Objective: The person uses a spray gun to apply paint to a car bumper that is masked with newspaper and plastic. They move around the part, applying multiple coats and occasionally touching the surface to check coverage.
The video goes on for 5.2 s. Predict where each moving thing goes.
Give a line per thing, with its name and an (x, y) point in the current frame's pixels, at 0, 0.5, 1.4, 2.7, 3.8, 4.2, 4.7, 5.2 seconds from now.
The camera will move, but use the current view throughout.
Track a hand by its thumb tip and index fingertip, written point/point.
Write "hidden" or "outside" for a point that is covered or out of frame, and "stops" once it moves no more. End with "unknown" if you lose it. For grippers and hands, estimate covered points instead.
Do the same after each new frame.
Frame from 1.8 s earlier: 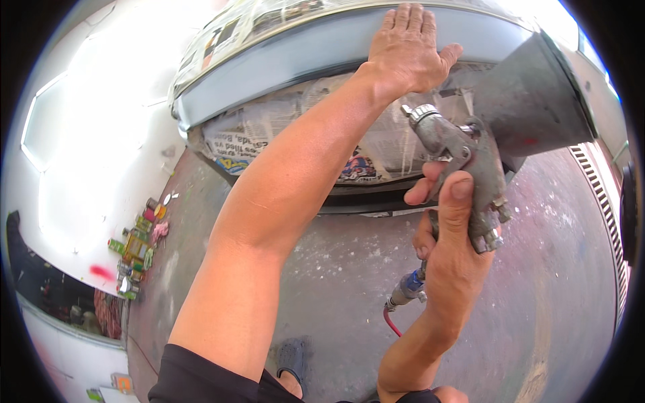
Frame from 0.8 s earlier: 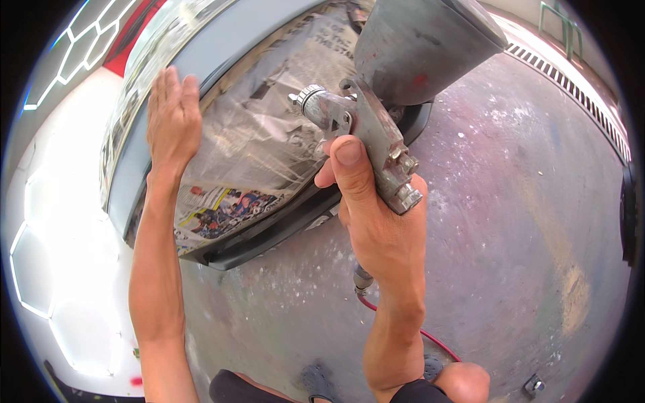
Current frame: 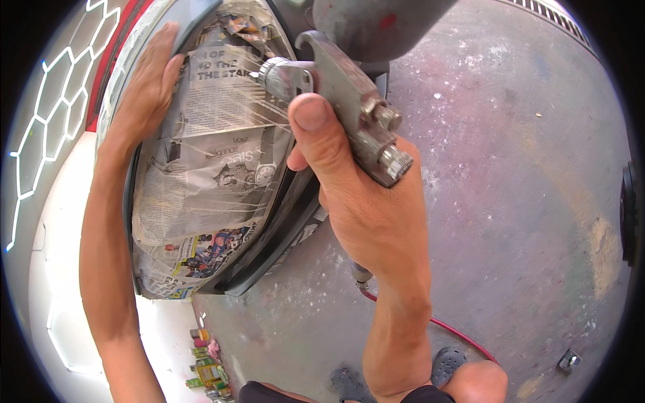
grey metal spray gun with paint cup: (338, 81) (306, 93) (310, 60) (323, 67) (211, 198) (200, 228) (223, 185) (205, 211)
red air hose: (453, 331) (458, 314) (443, 318) (309, 299) (274, 350) (273, 358) (273, 340) (260, 339)
left hand: (175, 52)/(171, 20) (191, 12)/(192, 0) (156, 248)/(155, 208) outside/(235, 398) outside/(237, 402) outside unknown
right hand: (291, 96)/(283, 116) (271, 109)/(263, 136) (270, 79)/(267, 92) (273, 41)/(256, 81) (179, 220)/(199, 225) (178, 256)/(195, 254) (183, 188)/(194, 216) (174, 228)/(190, 227)

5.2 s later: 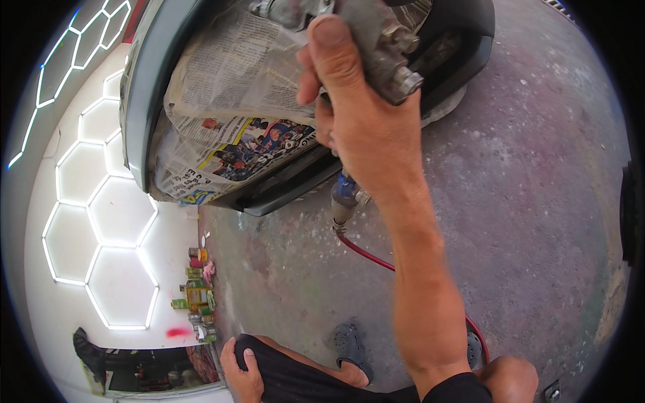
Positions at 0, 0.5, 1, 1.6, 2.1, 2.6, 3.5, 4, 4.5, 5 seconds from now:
grey metal spray gun with paint cup: (365, 30) (277, 84) (215, 166) (188, 206) (193, 181) (191, 193) (181, 222) (183, 219) (180, 220) (179, 206)
red air hose: (368, 256) (314, 284) (253, 313) (245, 294) (274, 281) (267, 280) (239, 288) (237, 289) (242, 281) (258, 280)
right hand: (318, 18)/(303, 61) (228, 107)/(240, 119) (188, 195)/(209, 177) (188, 221)/(208, 196) (207, 186)/(224, 172) (200, 199)/(215, 180) (190, 228)/(197, 214) (194, 228)/(195, 218) (192, 224)/(201, 211) (187, 213)/(211, 196)

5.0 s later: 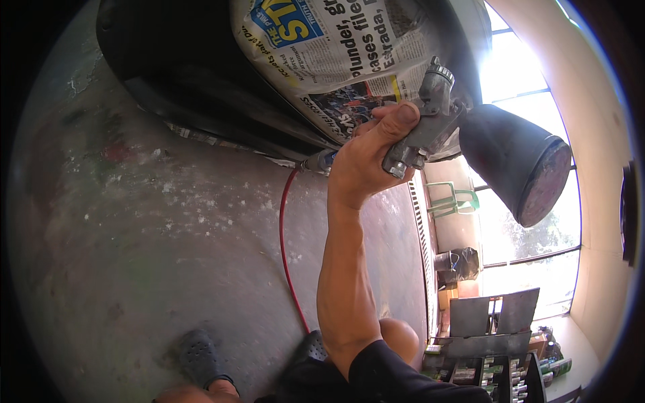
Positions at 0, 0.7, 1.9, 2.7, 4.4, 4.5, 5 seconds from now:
grey metal spray gun with paint cup: (437, 121) (473, 193) (494, 190) (486, 209) (508, 196) (511, 175) (513, 58)
red air hose: (283, 254) (332, 285) (409, 327) (437, 304) (466, 336) (457, 355) (443, 392)
left hand: outside outside outside outside (279, 401)/(273, 392) outside/(262, 399) outside
right hand: (408, 110)/(380, 114) (467, 178)/(442, 171) (495, 190)/(463, 182) (489, 210)/(468, 202) (513, 198)/(483, 195) (515, 179)/(478, 177) (536, 57)/(449, 48)

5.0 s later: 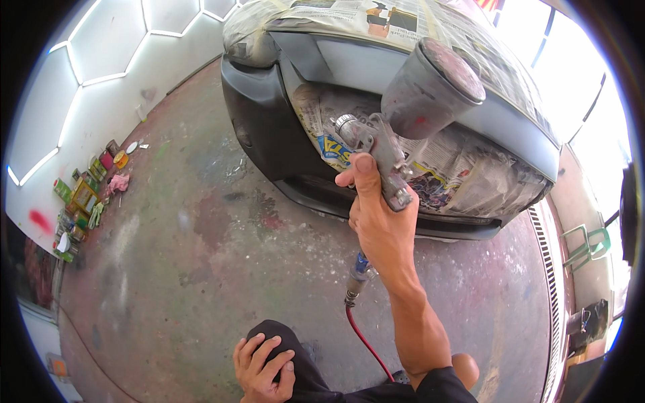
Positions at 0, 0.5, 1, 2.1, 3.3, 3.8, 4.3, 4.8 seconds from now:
grey metal spray gun with paint cup: (385, 149) (476, 181) (552, 201) (546, 136) (382, 48) (567, 130) (534, 93) (471, 43)
red air hose: (367, 345) (416, 335) (570, 373) hidden hidden hidden hidden hidden
left hand: (286, 364)/(289, 353) (402, 272)/(408, 262) (490, 330)/(493, 324) (489, 323)/(481, 321) outside outside stops
right hand: (366, 155)/(353, 173) (461, 190)/(442, 188) (551, 204)/(524, 219) (546, 122)/(526, 162) (344, 32)/(348, 79) (556, 121)/(547, 164) (518, 83)/(515, 127) (444, 20)/(445, 73)

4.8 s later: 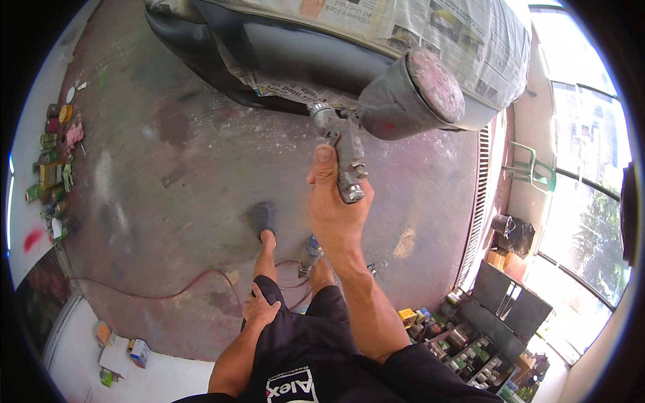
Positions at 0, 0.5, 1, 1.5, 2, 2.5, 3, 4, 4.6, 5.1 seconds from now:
grey metal spray gun with paint cup: (348, 139) (452, 178) (306, 110) (422, 134) (471, 148) (305, 38) (394, 31) (486, 119) (533, 149) (543, 162)
red air hose: (292, 284) (222, 280) (190, 291) (216, 296) (229, 300) (267, 315) (291, 313) (448, 307) (495, 264) (505, 241)
left hand: (278, 304)/(250, 284) (345, 229)/(349, 222) (286, 201)/(300, 193) (364, 209)/(378, 208) (405, 214)/(416, 217) (266, 232)/(274, 223) (237, 294)/(236, 290) (252, 282)/(250, 276) (292, 277)/(287, 272) (340, 272)/(333, 268)
right hand: (321, 149)/(316, 165) (437, 174)/(416, 188) (282, 117)/(282, 155) (398, 132)/(382, 153) (453, 144)/(430, 163) (272, 40)/(272, 88) (364, 22)/(354, 67) (485, 119)/(454, 143) (531, 143)/(515, 157) (541, 157)/(526, 162)

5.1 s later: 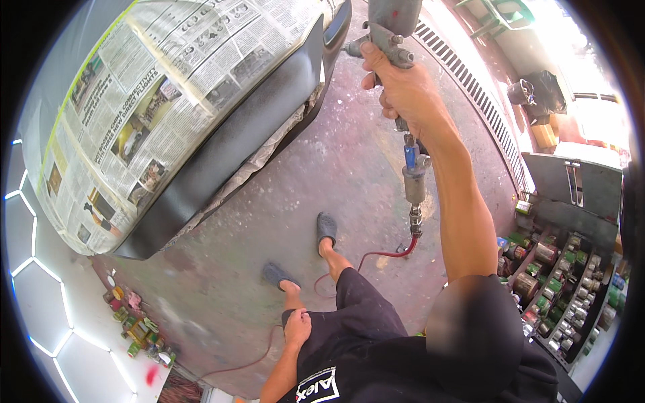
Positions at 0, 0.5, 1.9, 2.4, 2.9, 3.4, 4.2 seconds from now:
grey metal spray gun with paint cup: (386, 42) (382, 33) (263, 106) (242, 190) (331, 157) (367, 142) (407, 110)
red air hose: (388, 254) (410, 228) (349, 273) (302, 314) (343, 306) (311, 291) (384, 222)
left hand: (305, 313)/(304, 309) (310, 296)/(308, 292) (314, 302)/(313, 299) (289, 256)/(301, 240) (343, 233)/(355, 223) (369, 224)/(376, 212) (298, 327)/(292, 319)
right hand: (360, 48)/(367, 75) (363, 38)/(370, 68) (241, 129)/(276, 146) (223, 216)/(249, 227) (310, 174)/(316, 189) (354, 157)/(350, 170) (392, 116)/(390, 142)

